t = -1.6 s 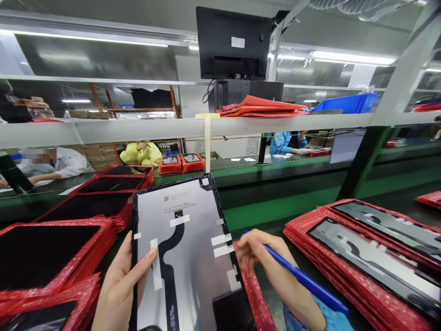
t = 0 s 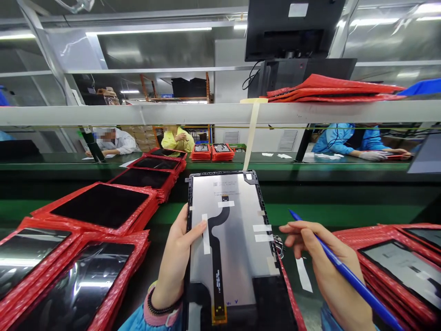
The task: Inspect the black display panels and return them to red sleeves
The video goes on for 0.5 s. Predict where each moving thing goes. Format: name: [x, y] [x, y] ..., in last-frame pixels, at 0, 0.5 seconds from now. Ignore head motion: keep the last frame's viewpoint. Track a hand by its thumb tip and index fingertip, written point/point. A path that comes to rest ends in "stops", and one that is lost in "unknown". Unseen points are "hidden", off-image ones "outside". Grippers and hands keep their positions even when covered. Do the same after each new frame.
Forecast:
blue pen: [346, 273] [324, 249]
black display panel: [233, 256] [252, 244]
left hand: [209, 215]/[204, 198] [225, 252]/[258, 240]
right hand: [302, 227]/[291, 226] [324, 236]/[272, 230]

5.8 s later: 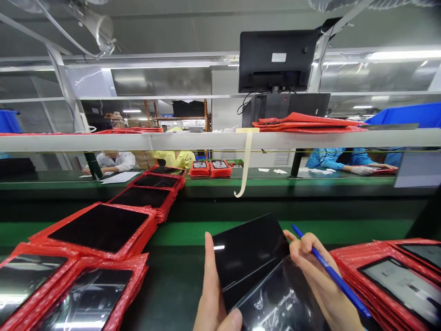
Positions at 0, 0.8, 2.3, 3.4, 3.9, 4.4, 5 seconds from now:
blue pen: [331, 271] [325, 260] [301, 274] [311, 290] [312, 287] [316, 297] outside
black display panel: [260, 283] [268, 297] hidden [250, 330] outside outside [82, 315]
red bubble-wrap sleeve: hidden outside outside [260, 329] outside outside [87, 319]
right hand: [294, 250]/[308, 256] [299, 249]/[308, 243] [284, 260]/[281, 254] [294, 277]/[293, 264] [295, 274]/[295, 264] [297, 280]/[293, 269] outside

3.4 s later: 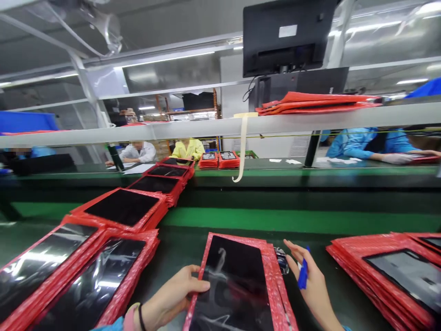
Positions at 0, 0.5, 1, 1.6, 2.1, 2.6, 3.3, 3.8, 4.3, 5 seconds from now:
blue pen: [304, 269] [306, 268] [305, 275] outside outside outside [369, 304] [320, 265] [310, 277] [312, 279]
black display panel: [233, 290] [90, 301] [98, 283] [106, 265] stops
black display panel: hidden [247, 303] [247, 303] [247, 303] [247, 303] [255, 310] [245, 272] [233, 245] [224, 238] [224, 242]
red bubble-wrap sleeve: [238, 287] [99, 302] [104, 284] [110, 268] stops
left hand: [212, 284]/[210, 275] [84, 271]/[83, 270] unknown
right hand: [287, 257]/[289, 247] [289, 255]/[292, 247] [287, 258]/[287, 249] [265, 325]/outside outside [282, 317]/outside [313, 241]/[292, 236] [275, 241]/[271, 230] [274, 282]/[254, 242] [263, 255]/[261, 246]

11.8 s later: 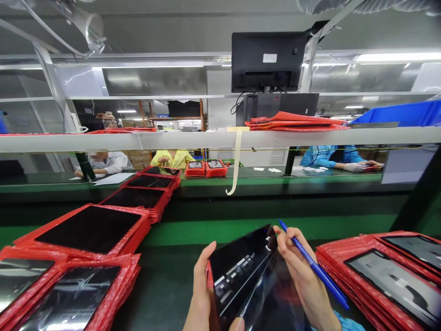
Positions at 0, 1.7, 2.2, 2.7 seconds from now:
blue pen: [314, 265] [292, 259] [308, 270] [293, 272]
black display panel: [256, 290] [248, 289] [242, 293] [243, 302]
left hand: [242, 307]/[208, 241] [219, 241]/[215, 226] [224, 246]/[217, 235] [224, 266]/[220, 257]
right hand: [280, 243]/[287, 242] [268, 249]/[277, 233] [287, 250]/[288, 243] [273, 259]/[270, 257]

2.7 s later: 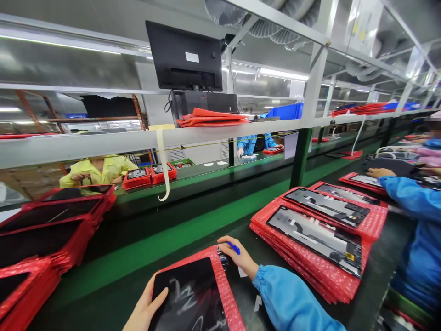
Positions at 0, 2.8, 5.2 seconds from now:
blue pen: [233, 247] [232, 302] [234, 257]
black display panel: [189, 302] outside hidden
black display panel: hidden outside [134, 276]
red bubble-wrap sleeve: [198, 296] outside hidden
right hand: [217, 244]/[215, 243] [235, 285]/[212, 284] [213, 241]/[198, 241]

